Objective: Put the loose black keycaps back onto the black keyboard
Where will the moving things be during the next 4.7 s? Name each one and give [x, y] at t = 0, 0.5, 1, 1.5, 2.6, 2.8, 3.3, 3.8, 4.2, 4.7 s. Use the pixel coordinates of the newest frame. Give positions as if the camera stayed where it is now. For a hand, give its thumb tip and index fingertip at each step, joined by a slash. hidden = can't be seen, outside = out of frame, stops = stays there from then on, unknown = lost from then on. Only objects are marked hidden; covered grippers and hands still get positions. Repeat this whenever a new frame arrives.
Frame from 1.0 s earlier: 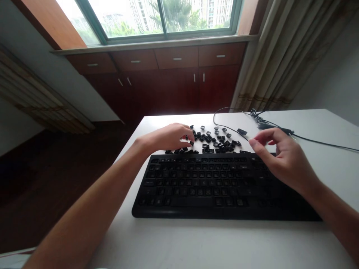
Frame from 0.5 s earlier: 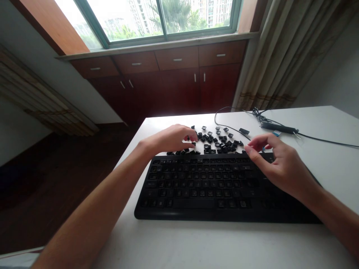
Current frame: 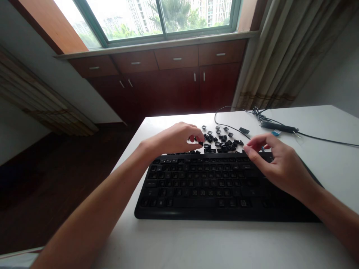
black keycap: [201, 143] [216, 158] [220, 164] [219, 163] [196, 156] [196, 158] [193, 161] hidden hidden hidden
left hand: [200, 145]/[203, 144] [216, 162]/[220, 159] [221, 170]/[224, 165] [222, 168]/[223, 162] [194, 155]/[200, 157] [191, 160]/[197, 158] [188, 164]/[197, 159] [197, 163]/[196, 160] [202, 164]/[196, 157] [212, 163]/[197, 156]
right hand: [247, 149]/[249, 147] [245, 152]/[245, 148] [243, 154]/[241, 150] [242, 155]/[242, 151] [238, 164]/[233, 156] stops

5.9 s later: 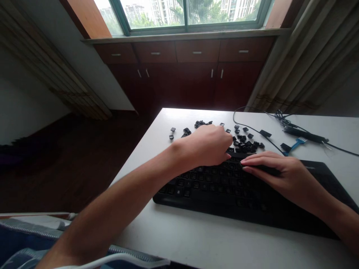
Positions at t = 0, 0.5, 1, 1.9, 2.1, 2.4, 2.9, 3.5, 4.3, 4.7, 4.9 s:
left hand: [229, 156]/[221, 151] [229, 156]/[224, 150] [238, 153]/[228, 152] [234, 153]/[230, 154] [235, 152]/[231, 152] [234, 153]/[230, 152] [237, 158]/[235, 152] [247, 223]/[240, 176] [215, 171]/[212, 169] [195, 144]/[190, 152] [183, 131]/[180, 141]
right hand: [249, 171]/[243, 165] [250, 176]/[242, 172] [249, 174]/[245, 156] [250, 170]/[242, 168] [249, 171]/[242, 169] [250, 172]/[242, 169] [250, 167]/[243, 161] [252, 173]/[239, 166] [233, 134]/[233, 139] [226, 139]/[226, 141] [225, 141]/[225, 143]

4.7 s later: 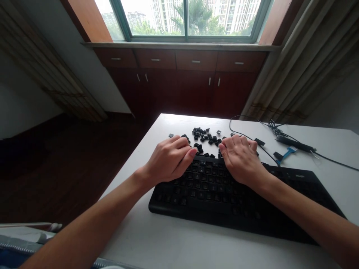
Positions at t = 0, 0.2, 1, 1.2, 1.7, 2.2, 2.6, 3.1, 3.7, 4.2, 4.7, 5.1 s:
black keycap: hidden hidden hidden hidden hidden hidden hidden [213, 166] [224, 164] [224, 165] [224, 168] [224, 168]
left hand: [193, 152]/[188, 160] [182, 139]/[179, 148] [168, 138]/[174, 138] [170, 140]/[174, 138] [180, 148]/[183, 147] [174, 149]/[177, 140] [175, 147]/[179, 143] [205, 169]/[207, 148] [170, 142]/[171, 137] [170, 150]/[172, 145] [168, 150]/[176, 147] [168, 158]/[180, 153]
right hand: [222, 147]/[223, 149] [221, 149]/[222, 150] [201, 146]/[199, 144] [199, 148]/[198, 147] [201, 145]/[202, 144] [223, 151]/[221, 147] [233, 160]/[231, 154] [224, 178]/[214, 161] [230, 171]/[224, 163] [227, 171]/[223, 163] [226, 174]/[223, 167] [228, 174]/[223, 166]

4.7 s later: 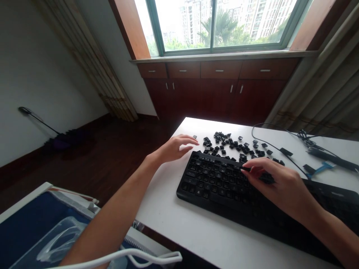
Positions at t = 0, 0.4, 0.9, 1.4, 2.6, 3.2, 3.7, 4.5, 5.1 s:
black keycap: [193, 144] [192, 145] [191, 145] [196, 147] [196, 152] [197, 152] [198, 154] [200, 155] [194, 160]
left hand: [193, 148]/[200, 146] [193, 154]/[203, 151] [193, 149]/[196, 146] [197, 152]/[197, 146] [199, 159]/[202, 152] [200, 160]/[202, 151] [200, 159]/[203, 153] [198, 160]/[205, 152] [192, 165]/[198, 159]

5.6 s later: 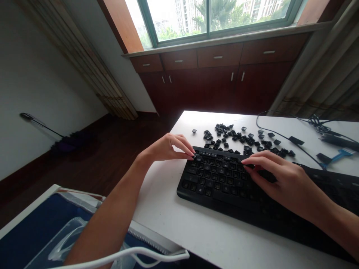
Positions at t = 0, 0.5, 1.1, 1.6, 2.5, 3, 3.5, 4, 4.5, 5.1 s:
left hand: [191, 161]/[196, 158] [190, 162]/[192, 158] [207, 133]/[202, 145] [199, 137]/[196, 142] [199, 129]/[198, 141] [203, 132]/[197, 146] [204, 137]/[199, 145] [200, 128]/[195, 142] [191, 160]/[194, 155] [191, 158]/[196, 153]

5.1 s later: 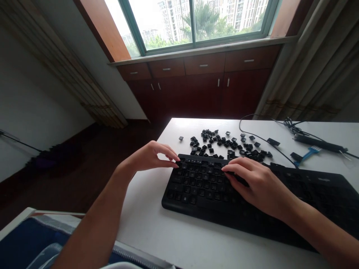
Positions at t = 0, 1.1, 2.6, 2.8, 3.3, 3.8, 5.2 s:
left hand: [176, 168]/[181, 162] [170, 171]/[185, 167] [175, 171]/[179, 157] [174, 171]/[179, 160] [173, 169]/[178, 163] [173, 172]/[180, 168] [179, 161]/[183, 156]
right hand: [232, 176]/[223, 171] [232, 176]/[223, 172] [211, 160]/[208, 156] [179, 147]/[181, 150] [178, 166]/[177, 166] [180, 169]/[178, 171] [180, 172]/[178, 174]

